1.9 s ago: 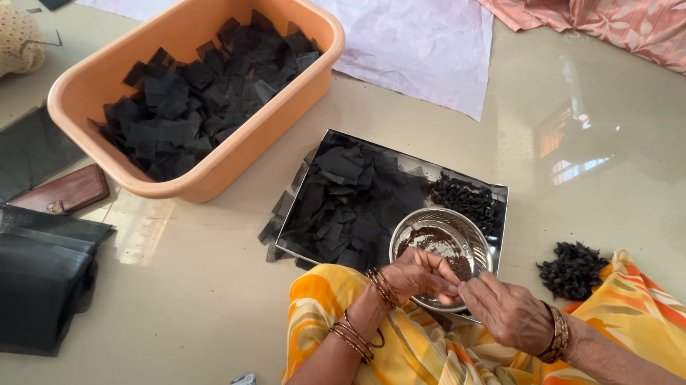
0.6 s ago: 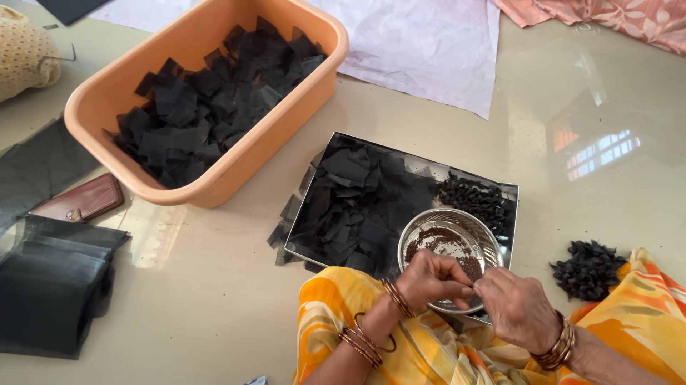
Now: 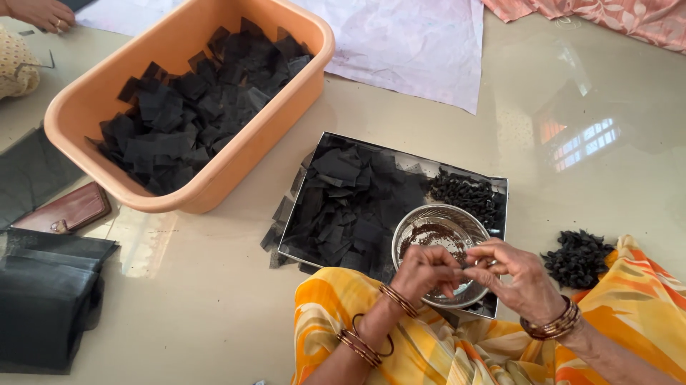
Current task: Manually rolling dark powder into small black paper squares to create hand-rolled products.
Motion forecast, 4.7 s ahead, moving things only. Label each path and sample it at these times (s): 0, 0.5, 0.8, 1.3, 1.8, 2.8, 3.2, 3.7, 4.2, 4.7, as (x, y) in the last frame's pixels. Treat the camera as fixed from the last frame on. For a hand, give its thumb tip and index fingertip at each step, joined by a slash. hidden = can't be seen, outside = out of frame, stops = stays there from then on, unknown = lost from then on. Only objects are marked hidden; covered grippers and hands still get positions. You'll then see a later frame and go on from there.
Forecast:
small black paper roll: (462, 269) (453, 279) (461, 284) (454, 281) (457, 282) (458, 279) (462, 239) (445, 183) hidden hidden
small black paper square: hidden hidden hidden hidden hidden hidden hidden hidden (361, 205) (403, 223)
left hand: (458, 270)/(458, 272) (453, 283)/(453, 284) (455, 284)/(456, 284) (452, 282)/(452, 283) (452, 284)/(460, 273) (454, 278)/(455, 275) (445, 256)/(453, 254) (375, 239)/(375, 227) (377, 213)/(368, 217) (393, 216)/(395, 211)
right hand: (468, 269)/(467, 258) (470, 290)/(455, 274) (470, 290)/(466, 278) (471, 297)/(456, 273) (473, 294)/(465, 280) (461, 279)/(460, 283) (463, 236)/(468, 247) (445, 181)/(453, 183) (472, 186)/(476, 193) (441, 292)/(427, 280)

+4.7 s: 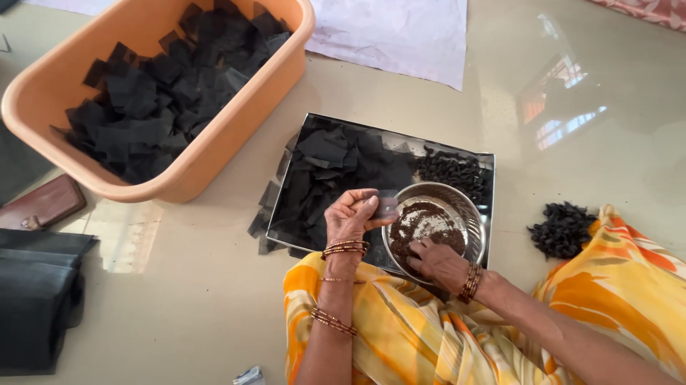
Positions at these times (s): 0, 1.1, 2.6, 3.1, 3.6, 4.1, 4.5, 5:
small black paper square: (385, 204) (419, 218) (430, 233) (427, 237) (431, 239) (430, 240) (429, 222) (434, 222)
left hand: (374, 198)/(376, 193) (410, 217)/(407, 218) (414, 227)/(414, 222) (424, 225)/(417, 225) (421, 231)/(419, 229) (428, 228)/(419, 231) (416, 222)/(415, 214) (427, 227)/(428, 218)
right hand: (426, 270)/(412, 260) (438, 227)/(433, 222) (445, 228)/(442, 228) (437, 235)/(438, 240) (444, 232)/(438, 239) (440, 235)/(438, 242) (475, 220)/(459, 237) (439, 235)/(435, 215)

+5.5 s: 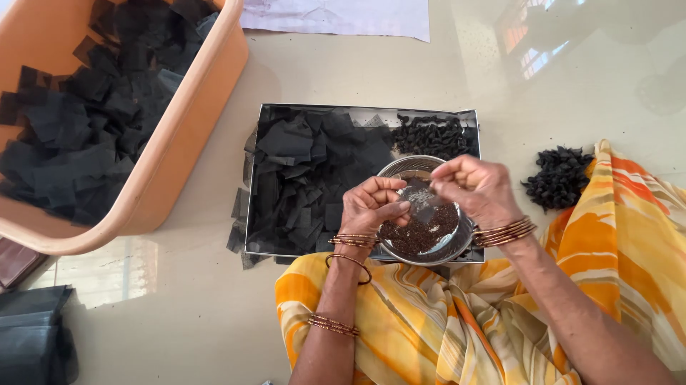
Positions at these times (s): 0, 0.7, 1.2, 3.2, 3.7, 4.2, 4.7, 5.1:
small black paper square: (419, 201) (378, 180) (360, 167) hidden hidden hidden hidden hidden
left hand: (406, 203)/(404, 185) (367, 186)/(369, 187) (341, 178)/(348, 182) (286, 311)/(265, 293) (286, 300)/(257, 292) (322, 307)/(268, 297) (317, 293)/(275, 275) (318, 295)/(287, 277)
right hand: (439, 182)/(436, 175) (444, 200)/(439, 192) (436, 200)/(436, 198) unknown

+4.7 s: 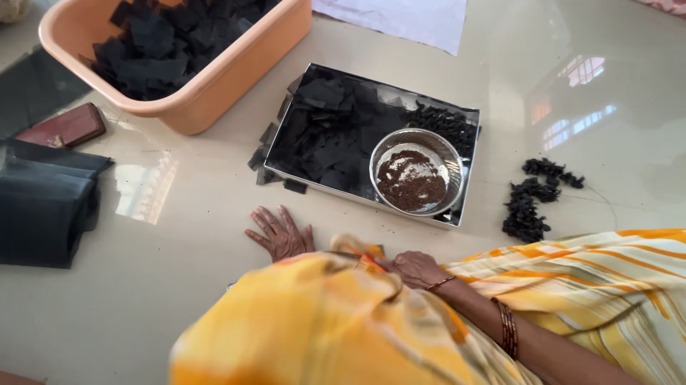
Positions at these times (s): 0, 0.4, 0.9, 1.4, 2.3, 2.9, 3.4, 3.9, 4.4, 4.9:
steel bowl of dark powder: (416, 172) (416, 172) (416, 172) (416, 172) (421, 193) (417, 188) (421, 175) (421, 176) (414, 191) (420, 191)
left hand: (318, 234)/(289, 208) (319, 237)/(298, 212) (237, 208)/(223, 201) (264, 139)/(254, 148) (420, 252)/(409, 255) (417, 268)/(407, 264) (396, 239)/(397, 232) (404, 246)/(407, 244) (412, 269)/(399, 266) (372, 198)/(365, 198)
right hand: (398, 270)/(384, 263) (394, 309)/(404, 308) (342, 251)/(346, 254) (467, 215)/(474, 216) (456, 188)/(471, 197) (457, 182)/(465, 180) (465, 178)/(474, 176) (466, 183)/(471, 186) (458, 191)/(464, 194) (437, 184)/(442, 180)

